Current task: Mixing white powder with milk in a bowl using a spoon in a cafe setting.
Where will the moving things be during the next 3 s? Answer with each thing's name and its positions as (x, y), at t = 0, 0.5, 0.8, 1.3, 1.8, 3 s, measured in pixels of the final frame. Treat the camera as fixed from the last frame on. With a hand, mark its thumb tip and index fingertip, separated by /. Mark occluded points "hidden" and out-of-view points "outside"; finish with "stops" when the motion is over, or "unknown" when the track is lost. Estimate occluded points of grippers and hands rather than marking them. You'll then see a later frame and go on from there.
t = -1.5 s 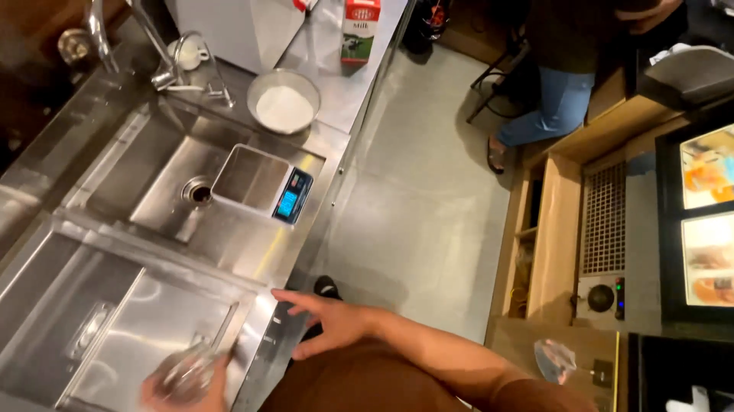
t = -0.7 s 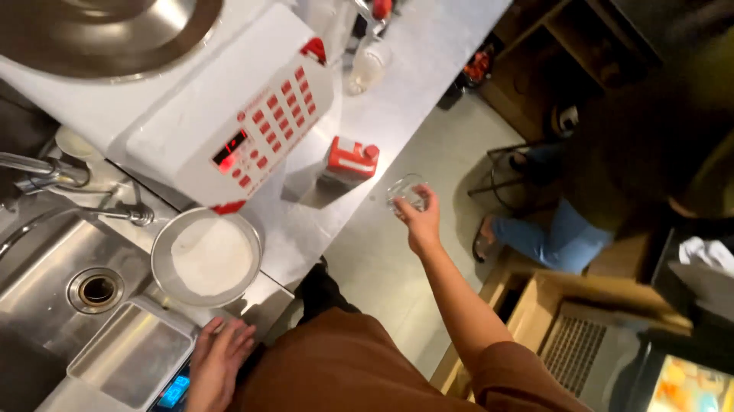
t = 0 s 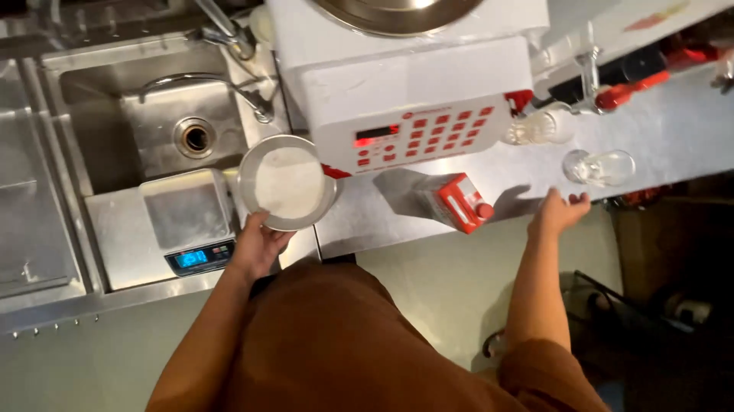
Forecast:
metal bowl of white powder: (287, 183) (162, 275) outside outside outside outside
red milk carton: (455, 203) (447, 240) (363, 340) outside outside outside
left hand: (264, 209)/(275, 202) (227, 263)/(227, 235) (59, 398)/(79, 348) outside outside outside
right hand: (551, 189)/(580, 190) (422, 252)/(446, 234) (346, 364)/(368, 334) outside outside outside

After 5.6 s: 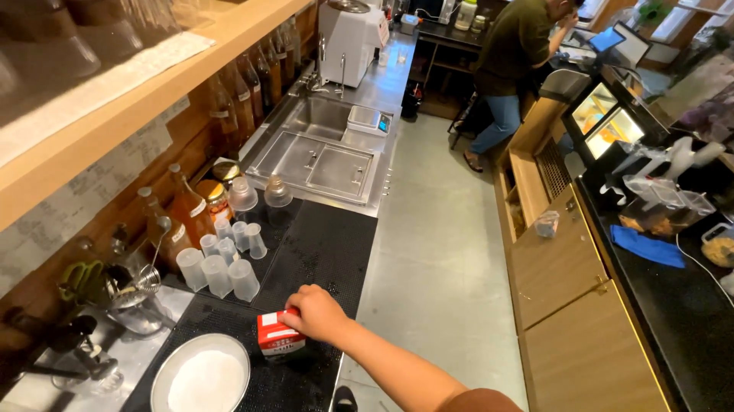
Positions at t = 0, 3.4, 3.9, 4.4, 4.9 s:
red milk carton: (281, 336) (274, 317) (272, 351) (247, 410) outside
small plastic measuring cup: hidden outside outside (234, 380) (231, 387)
right hand: (283, 320)/(291, 311) (285, 337)/(293, 284) (314, 368)/(303, 297) (298, 391)/(264, 341) (289, 391)/(253, 351)

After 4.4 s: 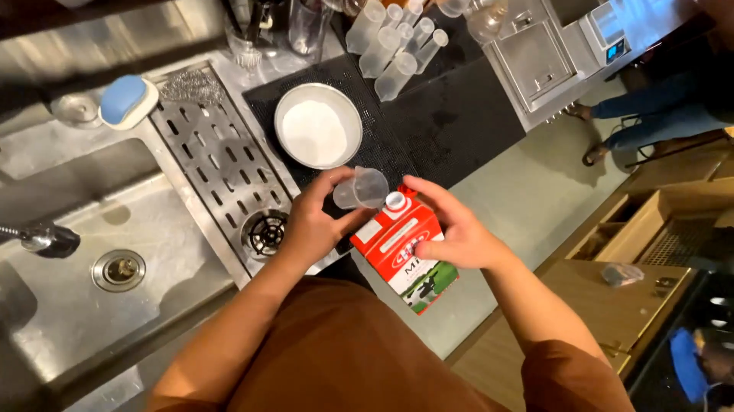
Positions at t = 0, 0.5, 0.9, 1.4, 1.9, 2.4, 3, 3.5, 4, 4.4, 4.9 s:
red milk carton: (406, 252) (400, 259) (409, 257) (410, 254) (417, 255) (427, 245) (438, 211) (489, 126) (456, 149) stops
small plastic measuring cup: (362, 189) (359, 194) (362, 194) (361, 197) (362, 201) (364, 202) (338, 203) (259, 220) (274, 222) (322, 222) (362, 230)
left hand: (369, 212)/(353, 174) (363, 213)/(348, 179) (368, 213)/(352, 177) (367, 216)/(351, 181) (368, 220)/(352, 185) (368, 221)/(355, 187) (348, 222)/(327, 190) (277, 237)/(250, 212) (290, 235)/(260, 210) (331, 239)/(306, 211) (347, 256)/(336, 208)
right hand: (421, 254)/(411, 180) (415, 249)/(398, 181) (420, 247)/(400, 181) (417, 247)/(397, 184) (416, 249)/(395, 188) (418, 254)/(395, 189) (431, 240)/(424, 192) (466, 143)/(486, 141) (464, 163)/(493, 166) (327, 254)/(344, 202) (347, 240)/(362, 218)

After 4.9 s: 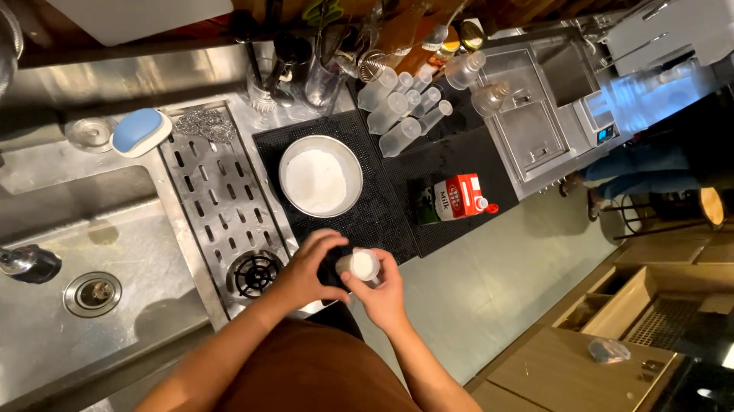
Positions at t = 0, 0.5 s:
small plastic measuring cup: (360, 265) (392, 245)
left hand: (345, 291)/(339, 243) (295, 200)/(287, 184)
right hand: (345, 274)/(361, 254) (378, 249)/(394, 236)

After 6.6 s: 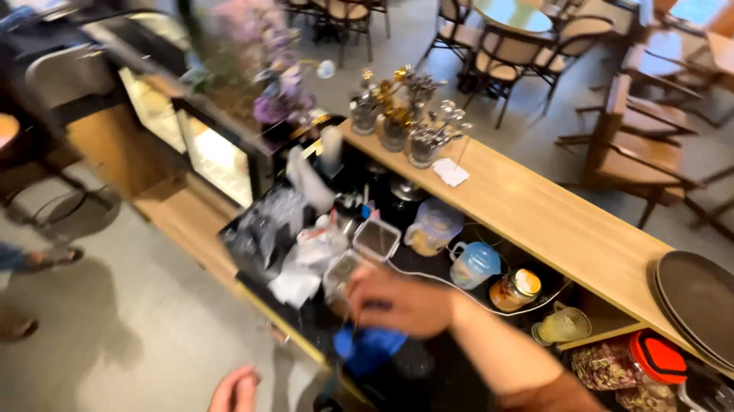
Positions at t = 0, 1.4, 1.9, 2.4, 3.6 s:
left hand: (248, 381)/(248, 371) outside outside outside unknown

